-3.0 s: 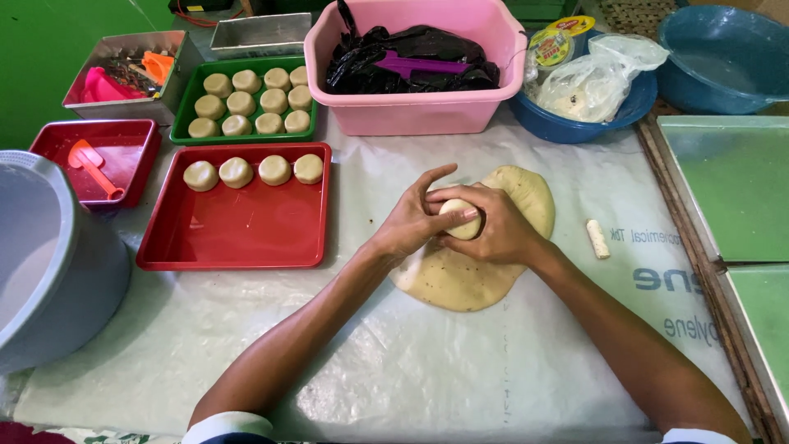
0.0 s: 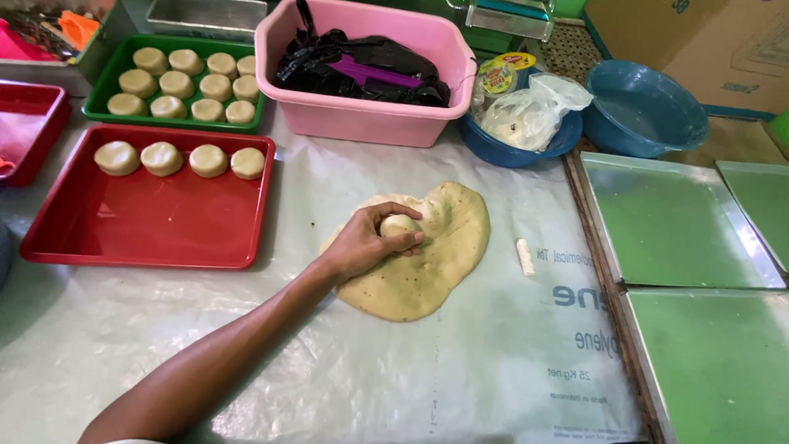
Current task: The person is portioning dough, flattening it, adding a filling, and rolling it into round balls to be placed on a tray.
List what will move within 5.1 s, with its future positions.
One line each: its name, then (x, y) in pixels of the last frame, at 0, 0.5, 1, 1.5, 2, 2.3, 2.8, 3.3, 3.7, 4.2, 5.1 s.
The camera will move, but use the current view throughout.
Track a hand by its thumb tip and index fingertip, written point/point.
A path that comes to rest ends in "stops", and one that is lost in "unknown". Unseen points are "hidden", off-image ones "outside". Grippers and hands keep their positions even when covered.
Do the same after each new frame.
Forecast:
small round dough ball: (399, 229) (402, 230) (407, 224) (399, 205) (397, 203) (408, 204) (402, 212) stops
left hand: (420, 241)/(419, 218) (421, 239)/(420, 218) (427, 232)/(426, 212) (409, 198)/(403, 169) (401, 188)/(389, 163) (421, 212)/(403, 165) (416, 207)/(397, 166) (419, 224)/(403, 167) (406, 202)/(397, 173) (407, 205)/(391, 173) (413, 225)/(405, 177)

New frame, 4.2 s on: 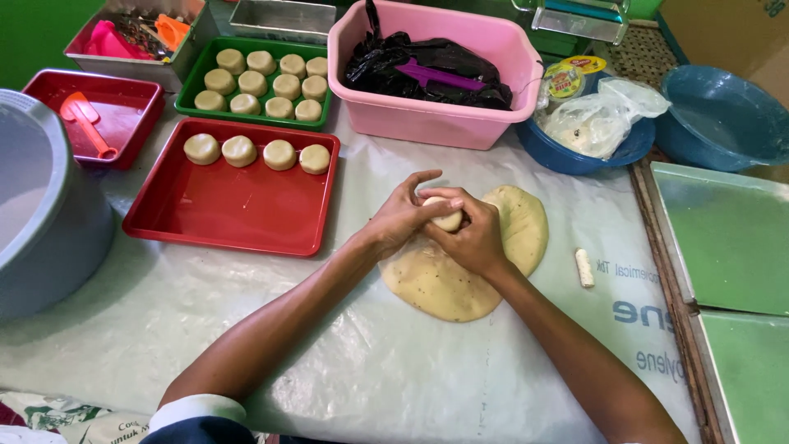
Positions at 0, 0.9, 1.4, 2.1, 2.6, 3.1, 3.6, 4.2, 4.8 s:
small round dough ball: (443, 213) (449, 212) (447, 216) (434, 202) (437, 196) (455, 184) (443, 187) (443, 205) (461, 214)
left hand: (453, 205)/(438, 171) (459, 226)/(451, 177) (456, 206)/(455, 181) (442, 183)/(448, 175) (453, 200)/(431, 164) (448, 176)/(455, 181) (452, 181)/(445, 167) (452, 199)/(436, 167) (471, 235)/(448, 166)
right hand: (418, 220)/(422, 194) (427, 216)/(439, 188) (421, 223)/(427, 198) (420, 217)/(443, 172) (425, 210)/(443, 175) (454, 192)/(468, 159) (431, 205)/(458, 172) (421, 214)/(434, 179) (430, 208)/(440, 201)

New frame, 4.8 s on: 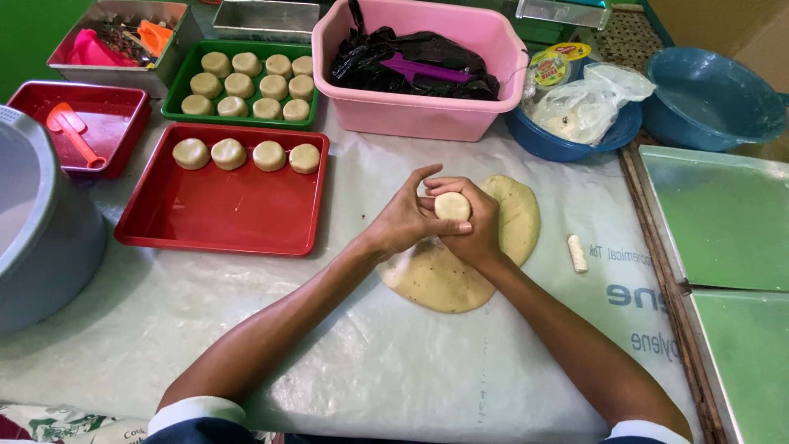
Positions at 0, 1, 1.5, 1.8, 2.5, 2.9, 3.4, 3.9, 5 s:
small round dough ball: (451, 208) (446, 208) (445, 212) (446, 212) (451, 213) (450, 206) (437, 190) (435, 193) (450, 211)
left hand: (462, 229)/(437, 161) (457, 209)/(440, 164) (458, 211)/(438, 166) (459, 216)/(438, 159) (455, 208)/(434, 161) (462, 223)/(440, 158) (412, 157)/(424, 151) (432, 164)/(434, 175) (457, 225)/(439, 164)
right hand: (420, 204)/(430, 196) (417, 213)/(424, 183) (416, 214)/(423, 194) (415, 216)/(428, 187) (418, 214)/(433, 199) (419, 210)/(432, 187) (429, 200)/(440, 168) (434, 199)/(436, 174) (417, 215)/(430, 198)

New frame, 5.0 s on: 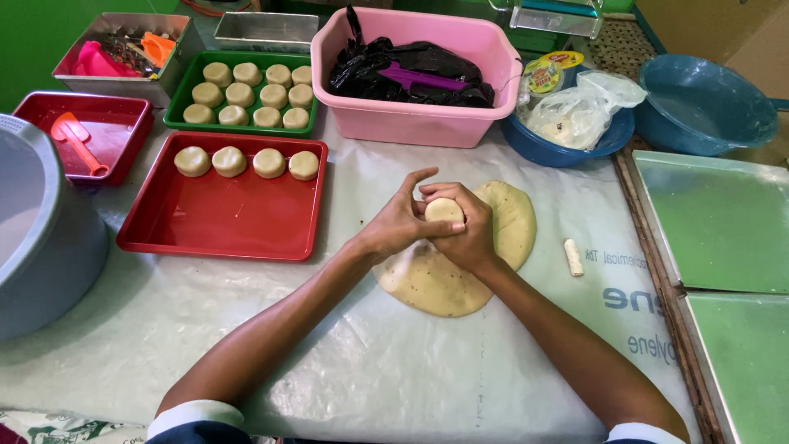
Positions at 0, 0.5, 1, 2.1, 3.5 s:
left hand: (451, 228)/(433, 168) (447, 210)/(437, 169) (446, 212)/(425, 167) (450, 225)/(427, 175) (446, 219)/(424, 168)
right hand: (411, 219)/(424, 202) (413, 218)/(420, 202) (417, 214)/(430, 193) (417, 217)/(423, 202) (412, 218)/(419, 185)

